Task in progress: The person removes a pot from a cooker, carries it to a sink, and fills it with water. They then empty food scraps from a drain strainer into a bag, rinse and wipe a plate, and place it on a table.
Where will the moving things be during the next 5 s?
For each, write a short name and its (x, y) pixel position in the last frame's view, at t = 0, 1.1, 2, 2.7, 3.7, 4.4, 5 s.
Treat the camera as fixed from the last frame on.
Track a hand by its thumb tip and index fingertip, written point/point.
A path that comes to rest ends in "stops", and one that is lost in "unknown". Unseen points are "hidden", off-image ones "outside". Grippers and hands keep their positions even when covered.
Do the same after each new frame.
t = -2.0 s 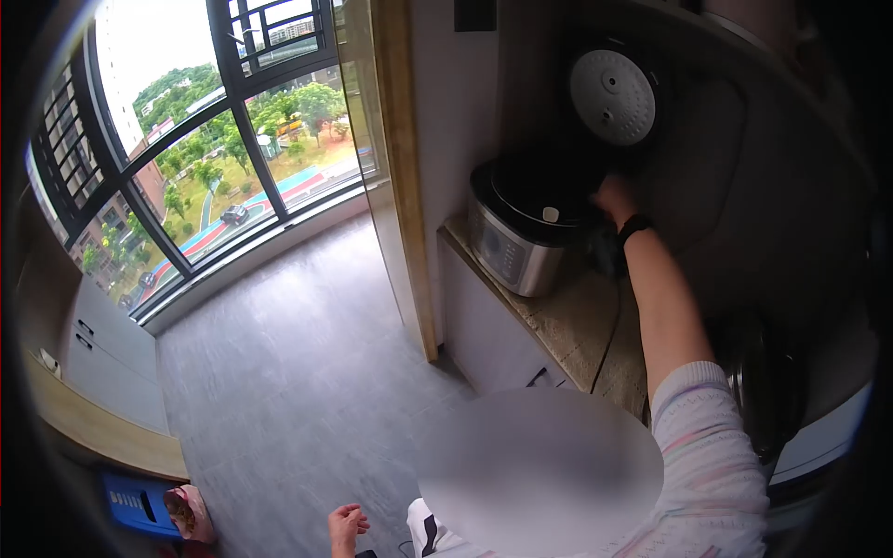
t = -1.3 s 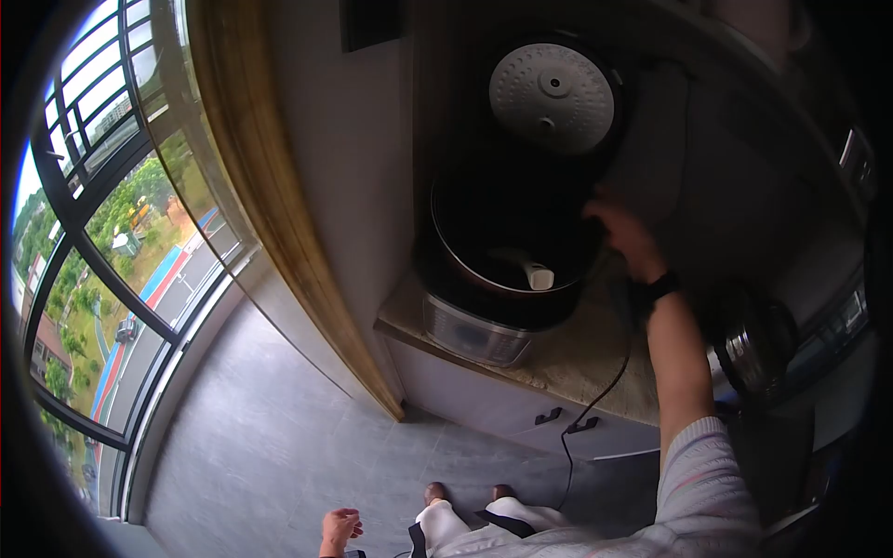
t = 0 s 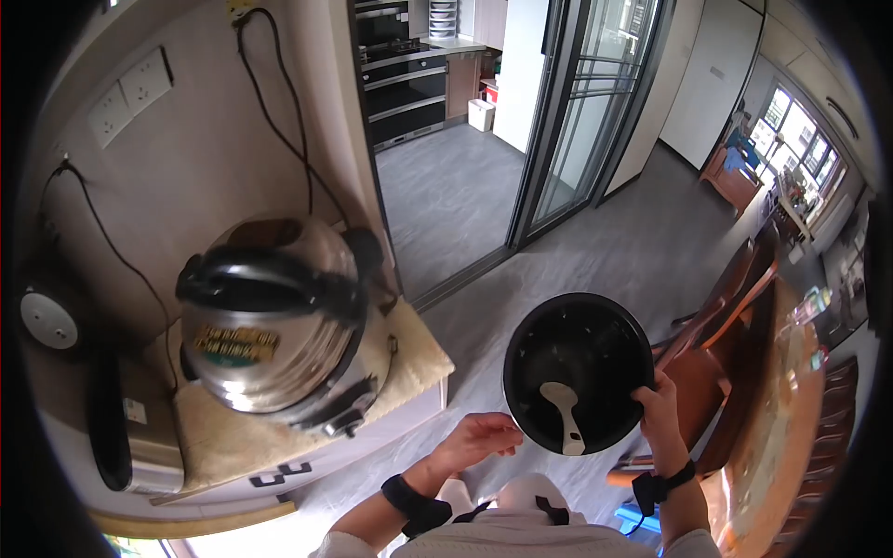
copper-colored rice cooker pot with black interior: (578, 374) (466, 145) (337, 109) (286, 95) (230, 106) stops
white rice paddle: (564, 413) (463, 161) (344, 111) (294, 93) (235, 101) stops
dark blue plastic basin: hidden hidden (174, 201) (174, 201) (172, 197) (173, 153) (168, 160)
left hand: (517, 436)/(523, 435) (452, 162)/(451, 172) (333, 112)/(330, 114) (218, 148)/(212, 162) (186, 196)/(181, 196) (173, 152)/(169, 154) (182, 159)/(178, 163)
right hand: (634, 395)/(632, 376) (498, 142)/(501, 138) (361, 107)/(361, 111) (307, 89)/(306, 90) (249, 98)/(249, 98) (245, 98)/(245, 97) (242, 100)/(241, 101)

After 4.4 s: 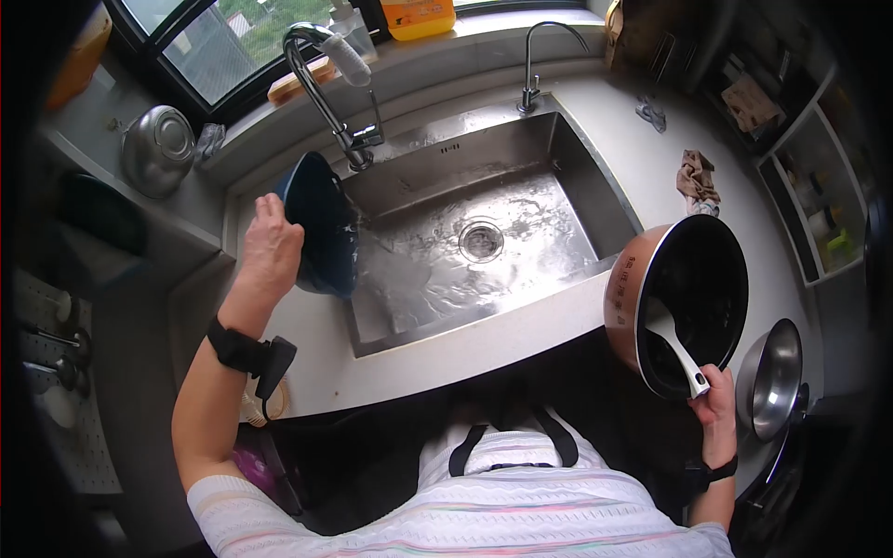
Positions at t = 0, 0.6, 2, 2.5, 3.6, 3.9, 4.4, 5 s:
copper-colored rice cooker pot with black interior: (679, 307) (677, 291) (546, 263) (555, 273) (736, 377) (752, 411) (758, 355) (586, 284)
white rice paddle: (677, 349) (677, 333) (541, 321) (548, 331) (720, 409) (732, 447) (752, 410) (618, 342)
dark blue plastic basin: (318, 226) (301, 223) (146, 131) (153, 129) (163, 144) stops
beige dishcloth with blue trim: (705, 206) (705, 206) (705, 206) (705, 206) (705, 206) (711, 214) (674, 183) (261, 257)
left hand: (284, 248)/(289, 230) (296, 285)/(282, 277) (132, 165)/(146, 159) (136, 160)/(150, 155) (673, 230)/(675, 229) (712, 225)/(707, 213) (645, 150)/(665, 148) (206, 243)/(230, 223)
right hand: (700, 368)/(696, 376) (703, 348)/(700, 344) (599, 341)/(594, 325) (602, 353)/(596, 342) (735, 443)/(736, 433) (743, 476)/(751, 458) (762, 418)/(755, 420) (653, 340)/(645, 328)

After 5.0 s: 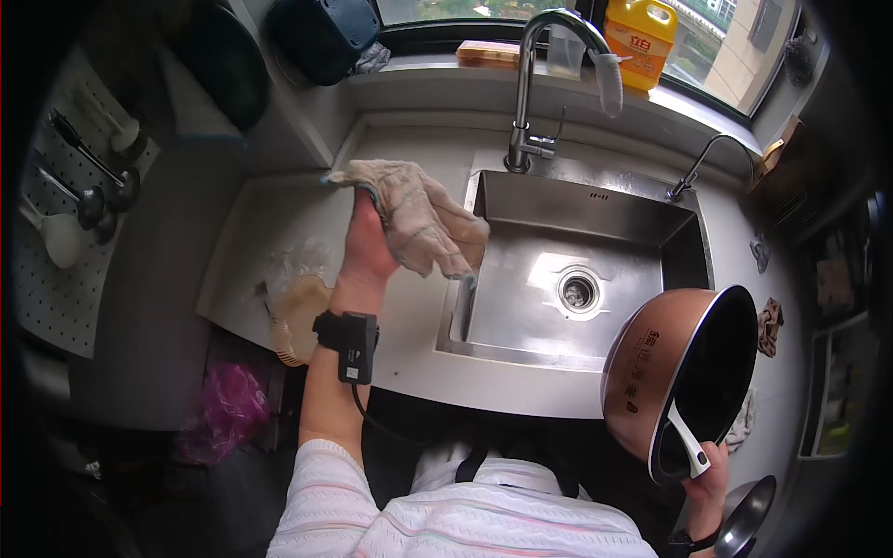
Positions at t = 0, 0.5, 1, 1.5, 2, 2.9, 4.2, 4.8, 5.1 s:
copper-colored rice cooker pot with black interior: (681, 382) (623, 335) (477, 189) (423, 170) stops
white rice paddle: (687, 438) (610, 370) (467, 212) (413, 199) stops
beige dishcloth with blue trim: (419, 216) (432, 203) (400, 204) (440, 229) stops
left hand: (371, 172)/(413, 167) (439, 227)/(441, 209) (392, 248)/(398, 237) (357, 190)/(358, 198) (357, 190)/(362, 196) (293, 339)/(301, 333) (547, 472)/(548, 471) (554, 461)/(555, 459) (518, 433)/(519, 431)
right hand: (702, 446)/(702, 434) (645, 394)/(649, 390) (511, 217)/(506, 228) (573, 163)/(574, 183) (505, 61)/(501, 75) (593, 152)/(570, 134) (683, 548)/(675, 544) (735, 461)/(728, 454) (702, 329)/(691, 332)

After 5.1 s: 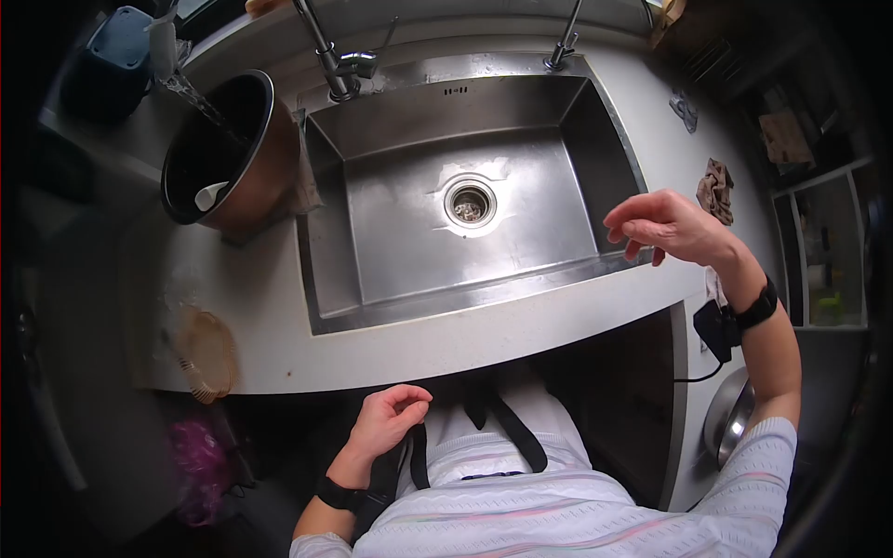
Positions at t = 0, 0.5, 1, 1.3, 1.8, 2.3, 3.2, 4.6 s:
metal drain strainer: (470, 204) (470, 204) (470, 207) (470, 207) (468, 194) (229, 320) (215, 486) (208, 485)
left hand: (427, 405)/(430, 401) (423, 400)/(426, 393) (423, 388)/(427, 386) (423, 389)/(427, 385) (388, 410)/(391, 405) (214, 509)/(197, 502) (250, 521)/(236, 511) (203, 509)/(199, 506)
right hand: (624, 225)/(610, 229) (477, 240)/(474, 246) (486, 218)/(476, 221) (489, 214)/(490, 217) (482, 200)/(482, 197) (248, 346)/(235, 345) (196, 476)/(206, 480) (191, 475)/(202, 482)

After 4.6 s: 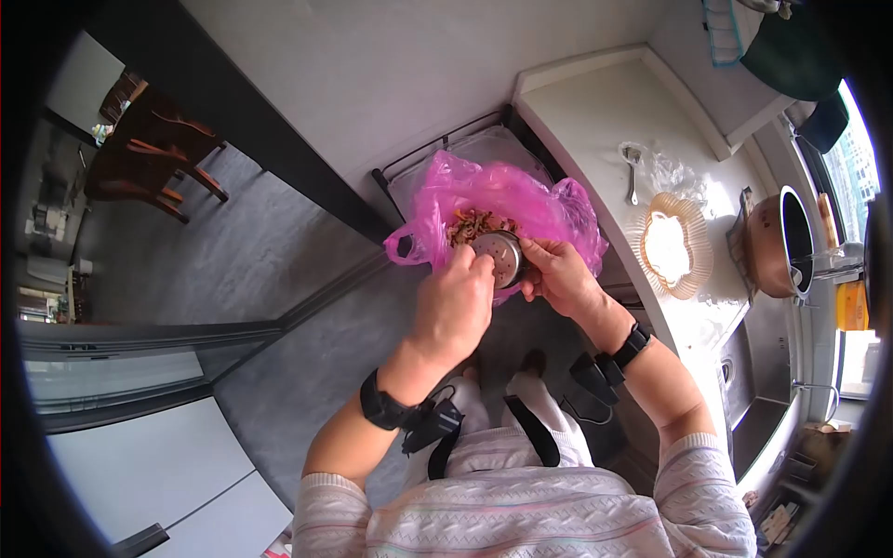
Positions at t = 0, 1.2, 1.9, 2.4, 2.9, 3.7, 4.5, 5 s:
left hand: (490, 280)/(490, 270) (500, 249)/(499, 247) (501, 264)/(502, 258) (483, 244)/(482, 244) (495, 253)/(494, 252) (497, 251)/(498, 247) (497, 257)/(497, 253) (488, 260)/(489, 256)

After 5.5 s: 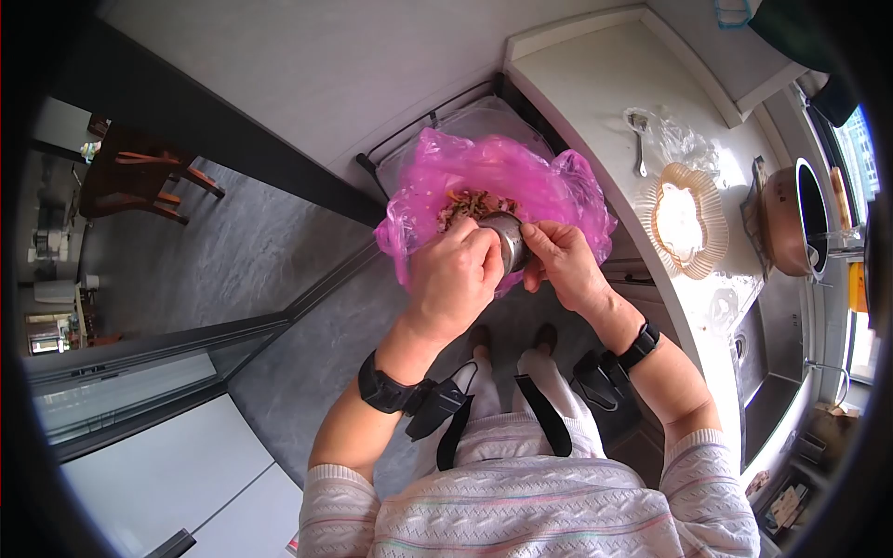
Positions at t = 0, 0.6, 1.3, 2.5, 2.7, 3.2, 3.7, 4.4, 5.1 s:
metal drain strainer: (504, 243) (506, 233) (506, 250) (507, 241) (510, 242) (513, 273) (531, 299) (594, 308) (810, 306)
pink plastic bag: (493, 204) (486, 204) (491, 203) (486, 205) (491, 205) (493, 211) (499, 213) (540, 222) (505, 218)
left hand: (492, 247)/(494, 242) (454, 235)/(453, 235) (491, 246)/(492, 237) (456, 229)/(458, 218) (457, 229)/(464, 203) (460, 233)/(467, 220) (481, 233)/(482, 224) (506, 238)/(513, 235) (475, 237)/(480, 214)
right hand: (526, 223)/(518, 244) (541, 217)/(525, 235) (533, 229)/(518, 246) (541, 223)/(528, 239) (547, 224)/(531, 240) (541, 272)/(539, 274) (563, 343)/(551, 325) (606, 348)/(606, 337) (817, 292)/(827, 290)

